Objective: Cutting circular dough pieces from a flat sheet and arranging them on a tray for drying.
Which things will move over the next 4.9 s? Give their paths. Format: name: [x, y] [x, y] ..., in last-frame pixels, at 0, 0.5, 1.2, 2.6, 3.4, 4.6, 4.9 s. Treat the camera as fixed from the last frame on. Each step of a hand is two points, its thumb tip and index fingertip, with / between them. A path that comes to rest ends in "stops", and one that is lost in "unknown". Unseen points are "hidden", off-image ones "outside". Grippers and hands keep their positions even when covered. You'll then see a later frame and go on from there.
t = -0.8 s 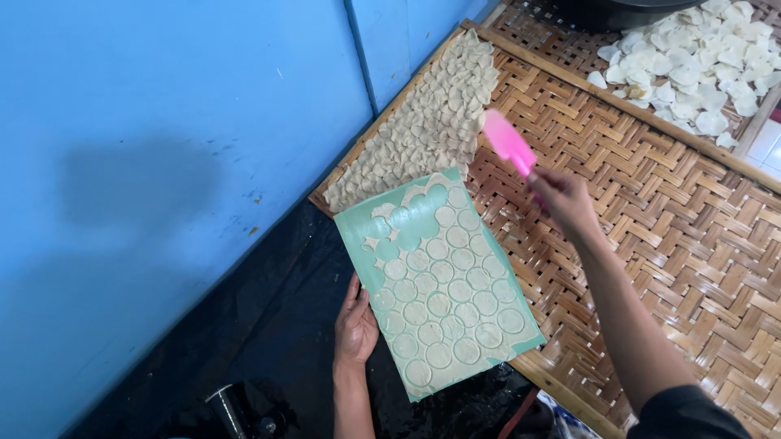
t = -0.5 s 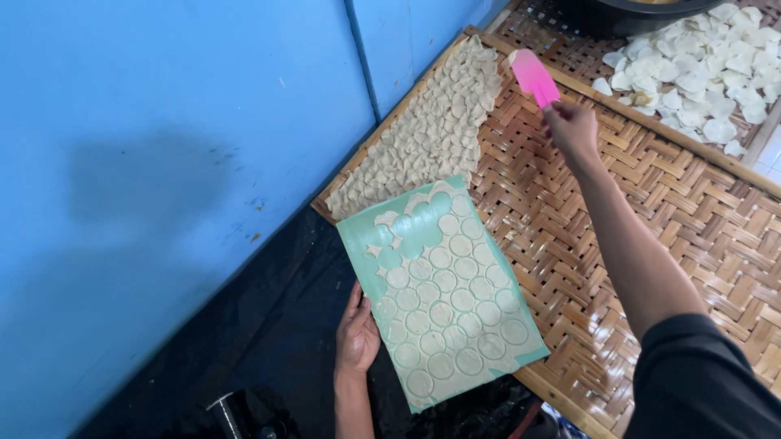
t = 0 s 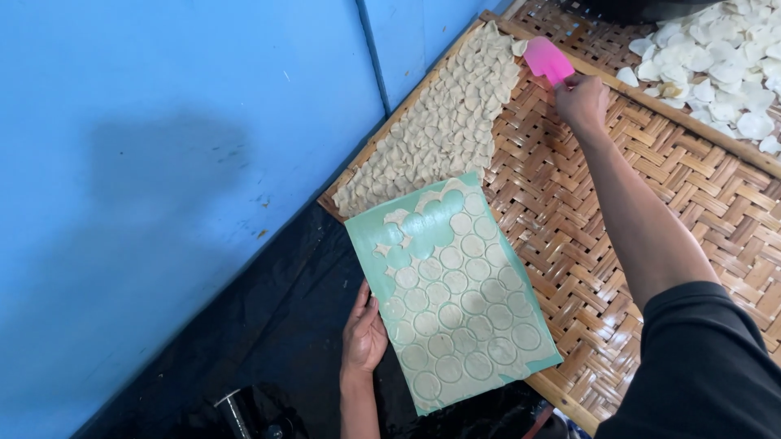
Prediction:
pink spatula: [550, 63] [548, 82] [504, 235] [544, 129] [552, 73] [512, 256] [513, 257]
round dough piece: [461, 223] [461, 223] [461, 223] [516, 109] [513, 67] stops
right hand: [560, 88]/[563, 84] [570, 110]/[567, 109] [528, 267]/[530, 254] [559, 161]/[557, 155] [566, 99]/[567, 96] [538, 292]/[543, 278] [543, 295]/[544, 284]

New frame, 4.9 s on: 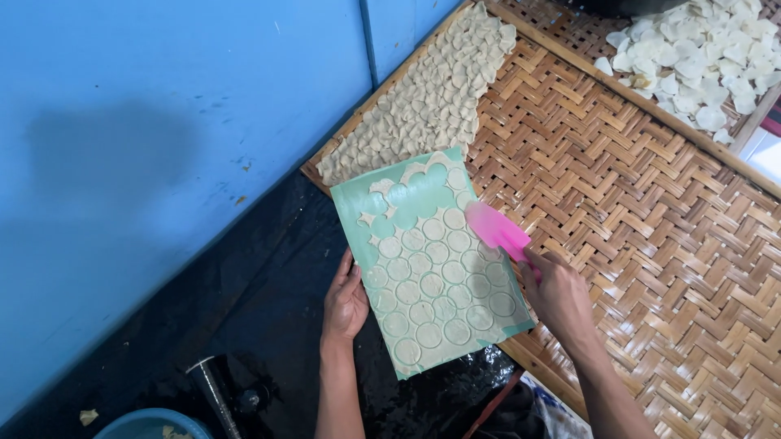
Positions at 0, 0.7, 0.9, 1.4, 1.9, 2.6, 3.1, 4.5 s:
pink spatula: [498, 229] [486, 231] [495, 216] [548, 69] [547, 47] [507, 181] [502, 199] [526, 126]
round dough piece: [454, 218] [449, 216] [464, 196] [526, 47] [524, 32] stops
round dough piece: [458, 178] [458, 178] [458, 178] [458, 178] [458, 178] [458, 178] [458, 178] [500, 104]
right hand: [525, 265]/[526, 255] [517, 263]/[515, 254] [521, 251]/[518, 245] [556, 100]/[558, 96] [556, 82]/[557, 73] [536, 212]/[536, 203] [523, 232]/[526, 223] [544, 164]/[540, 161]

